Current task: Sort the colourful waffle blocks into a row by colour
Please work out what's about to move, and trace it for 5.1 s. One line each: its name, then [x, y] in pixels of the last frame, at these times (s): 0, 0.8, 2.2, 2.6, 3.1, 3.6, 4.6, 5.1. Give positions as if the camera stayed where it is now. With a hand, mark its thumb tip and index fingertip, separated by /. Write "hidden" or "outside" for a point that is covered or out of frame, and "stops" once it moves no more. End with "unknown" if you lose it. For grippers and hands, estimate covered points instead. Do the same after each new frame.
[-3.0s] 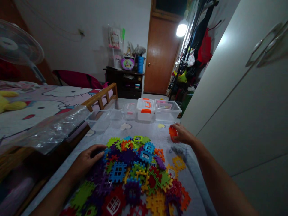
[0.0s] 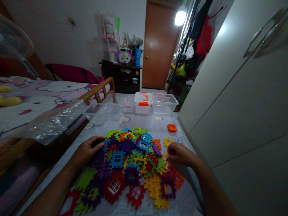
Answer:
yellow waffle block: [168, 142] [168, 142] [168, 142] [168, 143] [160, 129] [160, 129] hidden hidden
yellow block with white window: [166, 157] [168, 140] [169, 140] [169, 141] [161, 128] stops
right hand: [170, 155]/[170, 155] [170, 145]/[169, 145] [169, 146]/[167, 134] [168, 145]/[167, 138] [162, 132]/[160, 127] [163, 132]/[161, 128] [157, 159]/[159, 156] [141, 133]/[141, 125]

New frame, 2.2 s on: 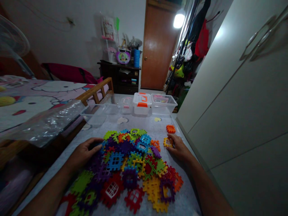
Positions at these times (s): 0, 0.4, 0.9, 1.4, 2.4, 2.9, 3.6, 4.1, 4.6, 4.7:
yellow waffle block: [167, 144] [167, 145] [159, 131] [159, 131] hidden hidden hidden hidden hidden hidden
yellow block with white window: [168, 142] [168, 142] [160, 129] stops
right hand: [168, 148]/[166, 136] [167, 147]/[166, 140] [162, 133]/[159, 128] [162, 133]/[160, 129] [156, 161]/[158, 157] [140, 134]/[140, 127] [119, 147]/[121, 140] [111, 139]/[112, 132] [107, 148]/[108, 144] [117, 140]/[116, 136]

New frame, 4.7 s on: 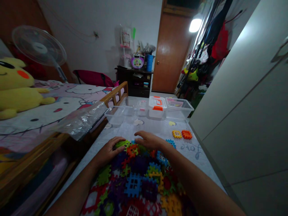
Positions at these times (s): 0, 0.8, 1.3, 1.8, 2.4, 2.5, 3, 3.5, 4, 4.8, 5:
blue waffle block: [171, 143] [182, 146] [182, 149] [183, 151] [183, 151] [183, 151] [183, 151] [182, 152] [167, 134] hidden hidden
blue block with white window: [162, 158] [162, 158] [162, 158] [165, 156] [184, 149] [184, 149] [185, 149] [183, 150] [168, 132] stops
right hand: [137, 140]/[135, 136] [182, 144]/[180, 139] [181, 151]/[179, 146] [162, 164]/[160, 155] [184, 146]/[183, 144] [184, 148]/[182, 145] [183, 155]/[180, 144] [184, 156]/[179, 146] [169, 137]/[166, 129] [164, 145]/[158, 140] [166, 144]/[163, 142]

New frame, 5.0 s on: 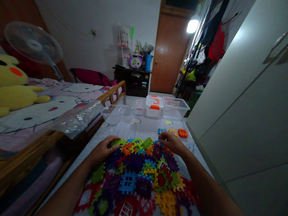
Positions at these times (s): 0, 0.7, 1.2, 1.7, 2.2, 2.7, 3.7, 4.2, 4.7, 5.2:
blue waffle block: [158, 142] [174, 150] [171, 152] [168, 153] [165, 151] [173, 144] [172, 147] [173, 151] stops
right hand: [162, 142]/[159, 140] [173, 151]/[173, 152] [168, 155]/[165, 155] [167, 153]/[166, 152] [166, 151]/[165, 148] [174, 140]/[175, 139] [173, 140]/[175, 142] [184, 151]/[180, 148] [182, 155]/[179, 152] [179, 154]/[172, 148]

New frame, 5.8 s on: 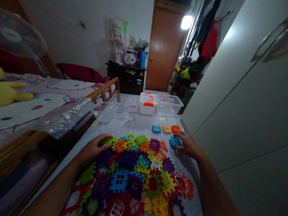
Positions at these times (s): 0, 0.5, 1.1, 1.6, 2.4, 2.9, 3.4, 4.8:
blue waffle block: [175, 141] [174, 142] [157, 127] stops
solid green waffle block: [142, 140] [142, 140] [142, 140] [142, 140] [148, 135] [168, 142] [166, 142] hidden
purple window waffle block: [154, 145] [154, 145] [154, 145] [154, 145] [154, 145] [154, 145] [154, 145] [162, 140]
right hand: [177, 146]/[173, 137] [176, 149]/[171, 140] [160, 131]/[158, 124] [157, 131]/[155, 122] [153, 134]/[150, 133] [171, 139]/[169, 138] [168, 146]/[166, 139] [164, 140]/[163, 135]

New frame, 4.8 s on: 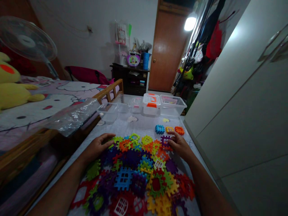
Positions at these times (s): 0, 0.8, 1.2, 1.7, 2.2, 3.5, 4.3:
purple window waffle block: [165, 140] [164, 142] [164, 142] [164, 142] [163, 142] [150, 127] [147, 130]
solid purple waffle block: hidden [171, 165] [166, 144] [165, 148] [167, 140] [150, 124] [147, 128]
right hand: [167, 140]/[166, 136] [175, 163]/[173, 163] [173, 147]/[174, 147] [173, 155]/[169, 144] [169, 147]/[165, 136] [150, 131]/[151, 124] [148, 134]/[148, 128]

